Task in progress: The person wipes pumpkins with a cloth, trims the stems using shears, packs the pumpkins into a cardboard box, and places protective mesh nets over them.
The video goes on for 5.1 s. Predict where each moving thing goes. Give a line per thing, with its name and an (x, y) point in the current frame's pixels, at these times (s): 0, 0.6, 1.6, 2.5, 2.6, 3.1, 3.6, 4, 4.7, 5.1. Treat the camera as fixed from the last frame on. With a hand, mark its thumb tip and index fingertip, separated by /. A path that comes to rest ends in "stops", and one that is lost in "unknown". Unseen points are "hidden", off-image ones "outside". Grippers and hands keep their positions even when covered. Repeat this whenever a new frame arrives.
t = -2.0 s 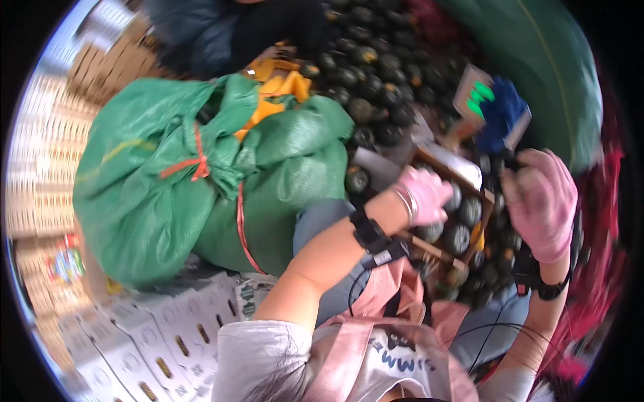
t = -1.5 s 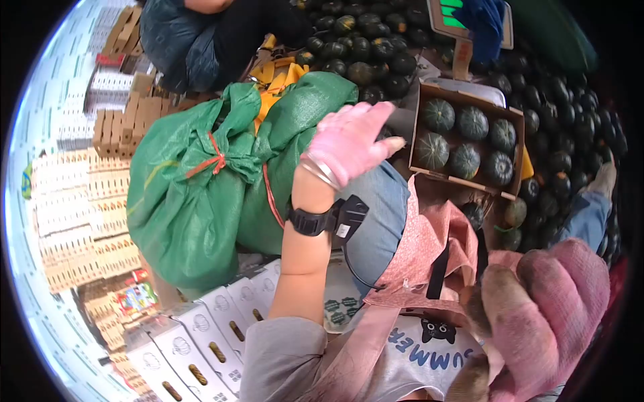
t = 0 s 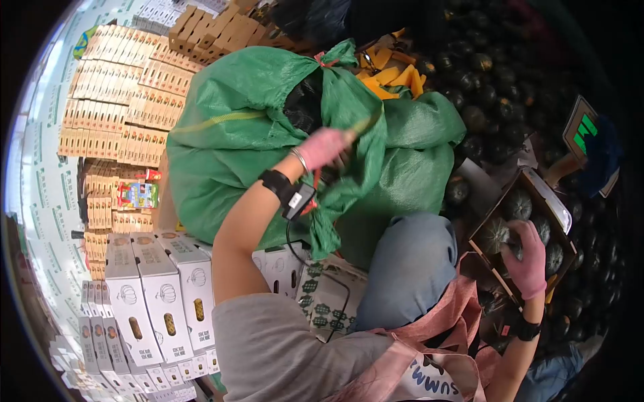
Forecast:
green woven sack with red tie: (272, 151) (274, 144) (266, 133) (263, 163) (275, 145) stops
bundle of black mesh nets: (304, 106) (307, 102) hidden (267, 102) (282, 86) (404, 107) (554, 324) (516, 338) (528, 332) (528, 332)
left hand: (353, 135)/(346, 152) (306, 128)/(282, 98) (295, 117)/(285, 129) (240, 118)/(235, 90) (249, 104)/(242, 70) (349, 138)/(363, 93) (535, 329)/(550, 305) (503, 341)/(503, 318) (509, 337)/(523, 322) (507, 338)/(530, 313)
right hand: (507, 249)/(512, 227) (510, 251)/(517, 236) (537, 261)/(541, 256) (526, 302)/(529, 291) (484, 325)/(502, 289) (426, 238)/(432, 169) (547, 353)/(546, 336) (504, 351)/(501, 356) (544, 339)/(541, 343) (531, 312)/(524, 321)

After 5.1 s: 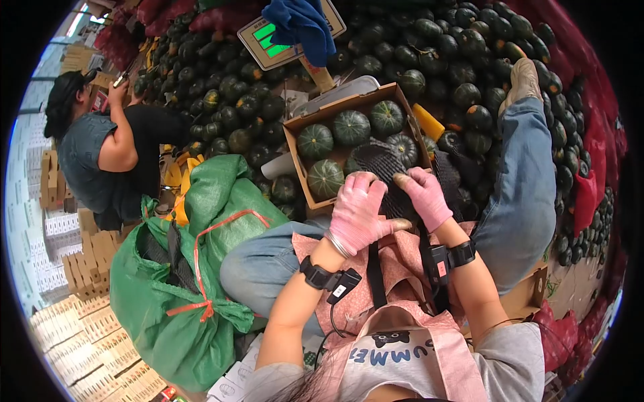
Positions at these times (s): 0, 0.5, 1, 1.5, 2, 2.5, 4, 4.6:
black mesh net sleeve: (382, 169) (374, 181) (374, 173) (375, 192) (379, 189) (375, 232) (362, 152) (360, 156)
dark green pumpkin: (351, 128) (351, 128) (351, 128) (351, 128) (351, 128) (351, 128) (363, 160) (361, 160)
left hand: (401, 222)/(383, 186) (385, 193)/(377, 191) (374, 193)/(364, 178) (353, 188)/(369, 185) (374, 191)/(371, 179) (356, 237)/(364, 234) (340, 141)/(338, 139) (352, 152)/(339, 137)
right hand: (395, 178)/(405, 188) (377, 198)/(385, 183) (392, 182)/(390, 164) (391, 196)/(376, 181) (387, 190)/(380, 171) (390, 214)/(380, 208) (378, 135)/(381, 134) (381, 146)/(390, 136)

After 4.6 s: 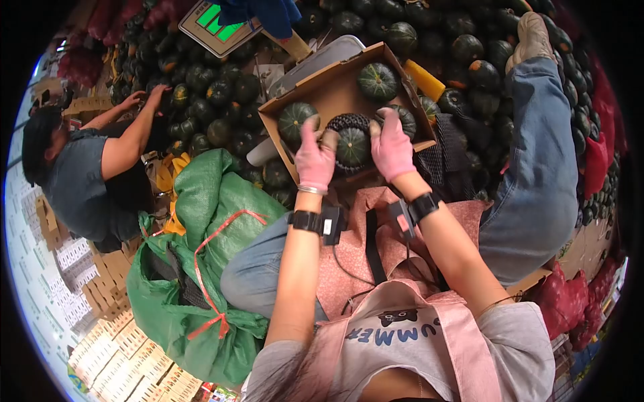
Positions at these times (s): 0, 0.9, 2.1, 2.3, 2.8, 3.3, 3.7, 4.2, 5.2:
black mesh net sleeve: (350, 139) (353, 143) (343, 109) stops
black mesh net sleeve: hidden hidden hidden hidden (480, 114) (297, 186) (327, 184) (334, 186) (341, 221)
dark green pumpkin: (351, 147) (353, 143) (339, 100) stops
dark green pumpkin: (297, 122) (297, 122) (303, 117) (326, 97) stops
left hand: (339, 135)/(322, 120) (351, 180)/(334, 120) (314, 138)/(297, 98) (338, 124)/(327, 82) (296, 169)/(281, 155) (308, 174)/(312, 168) (329, 179)/(328, 175) (342, 197)/(341, 172) (336, 234)/(350, 220)
right hand: (373, 125)/(383, 111) (377, 146)/(367, 115) (438, 160)/(443, 130) (435, 149)/(455, 135) (459, 118)/(465, 116) (331, 183)/(318, 166) (350, 166)/(356, 154) (371, 166)/(363, 154) (357, 207)/(351, 197)

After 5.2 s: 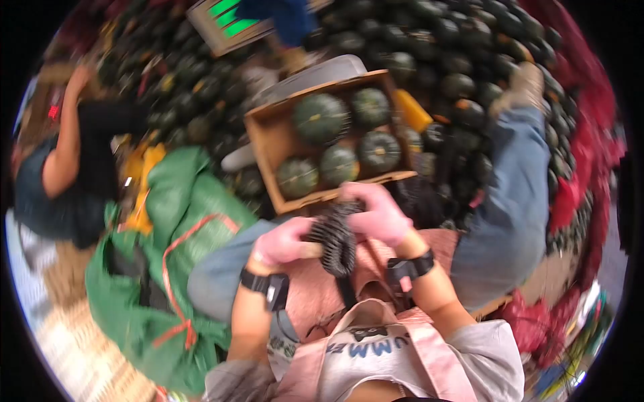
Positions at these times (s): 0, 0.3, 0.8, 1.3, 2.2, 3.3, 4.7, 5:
black mesh net sleeve: (336, 237) (322, 209) (321, 113) (326, 115) (288, 128) (276, 128) stops
black mesh net sleeve: hidden hidden hidden hidden hidden (441, 147) (367, 197) (376, 222)
dark green pumpkin: (320, 119) (320, 119) (320, 119) (327, 122) (288, 129) (277, 128) stops
dark green pumpkin: (298, 177) (298, 177) (298, 177) (298, 177) (298, 177) (317, 101) (308, 109) (308, 109)
left hand: (324, 249)/(337, 236) (292, 166)/(314, 166) (300, 107)/(297, 102) (294, 102)/(293, 99) (274, 151)/(283, 106) (313, 131)/(328, 106) (352, 202)/(338, 186) (345, 228)/(361, 217)
right hand: (346, 225)/(342, 214) (347, 198)/(346, 194) (343, 101)/(344, 93) (356, 91)/(361, 84) (304, 151)/(311, 130) (440, 169)/(446, 161) (375, 203)/(387, 179) (402, 227)/(384, 206)

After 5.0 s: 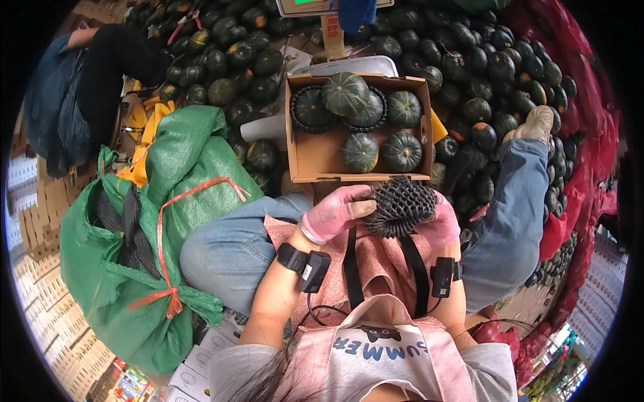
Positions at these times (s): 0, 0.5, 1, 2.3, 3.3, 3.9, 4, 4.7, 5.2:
black mesh net sleeve: (401, 206) (395, 205) (376, 204) (366, 105) (365, 100) (365, 101) (364, 103) (465, 141) (404, 141)
dark green pumpkin: (345, 94) (345, 94) (345, 94) (365, 112) (362, 103) (363, 104) (363, 105) (463, 137) (401, 140)
green pumpkin with orange patch: (360, 153) (360, 153) (360, 153) (360, 153) (360, 153) (360, 153) (360, 153) (362, 145) (330, 148)
left hand: (373, 206)/(387, 199) (387, 207)/(382, 199) (345, 184)/(355, 183) (343, 82)/(344, 85) (354, 127)/(356, 82) (352, 130)/(352, 82) (351, 130)/(351, 81) (382, 155)/(367, 132) (341, 168)/(346, 143)
right hand: (423, 215)/(409, 193) (393, 197)/(391, 175) (421, 192)/(388, 184) (390, 88)/(389, 91) (387, 116)/(384, 89) (388, 116)/(384, 88) (390, 117)/(385, 89) (487, 156)/(471, 126) (404, 160)/(410, 113)

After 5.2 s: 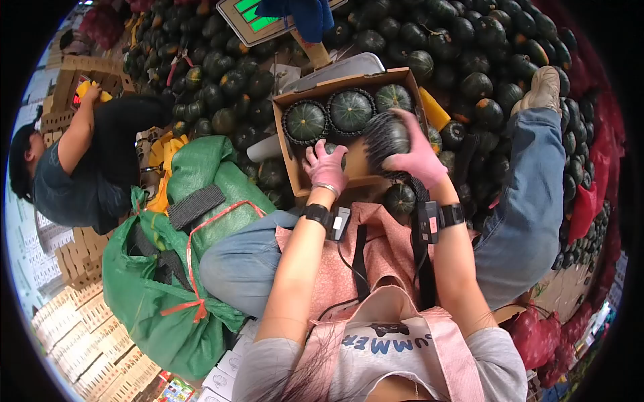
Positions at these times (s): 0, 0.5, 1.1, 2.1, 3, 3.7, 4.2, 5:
black mesh net sleeve: (305, 122) (305, 122) (305, 122) (308, 124) (321, 151) (326, 160) (326, 160) (317, 152)
black mesh net sleeve: (386, 142) (351, 164) (430, 147) (372, 144) (370, 139) (418, 148) (425, 134) (351, 156)
dark green pumpkin: (305, 122) (305, 122) (305, 122) (308, 124) (321, 151) (326, 160) (326, 160) (317, 152)
dark green pumpkin: (385, 141) (348, 162) (426, 144) (369, 142) (367, 138) (416, 144) (424, 133) (349, 155)
green pumpkin with orange patch: (330, 157) (312, 162) (350, 97) (358, 93) stops
left hand: (342, 175)/(343, 150) (326, 173)/(322, 145) (351, 119)/(352, 89) (338, 128)/(322, 114) (331, 143)/(311, 129) (286, 146)/(274, 136) (313, 137)/(279, 114) (341, 168)/(320, 135)
right hand: (388, 162)/(389, 110) (354, 180)/(343, 139) (456, 163)/(438, 131) (393, 145)/(376, 132) (393, 134)/(371, 126) (452, 162)/(420, 133) (428, 146)/(438, 112) (356, 171)/(344, 138)

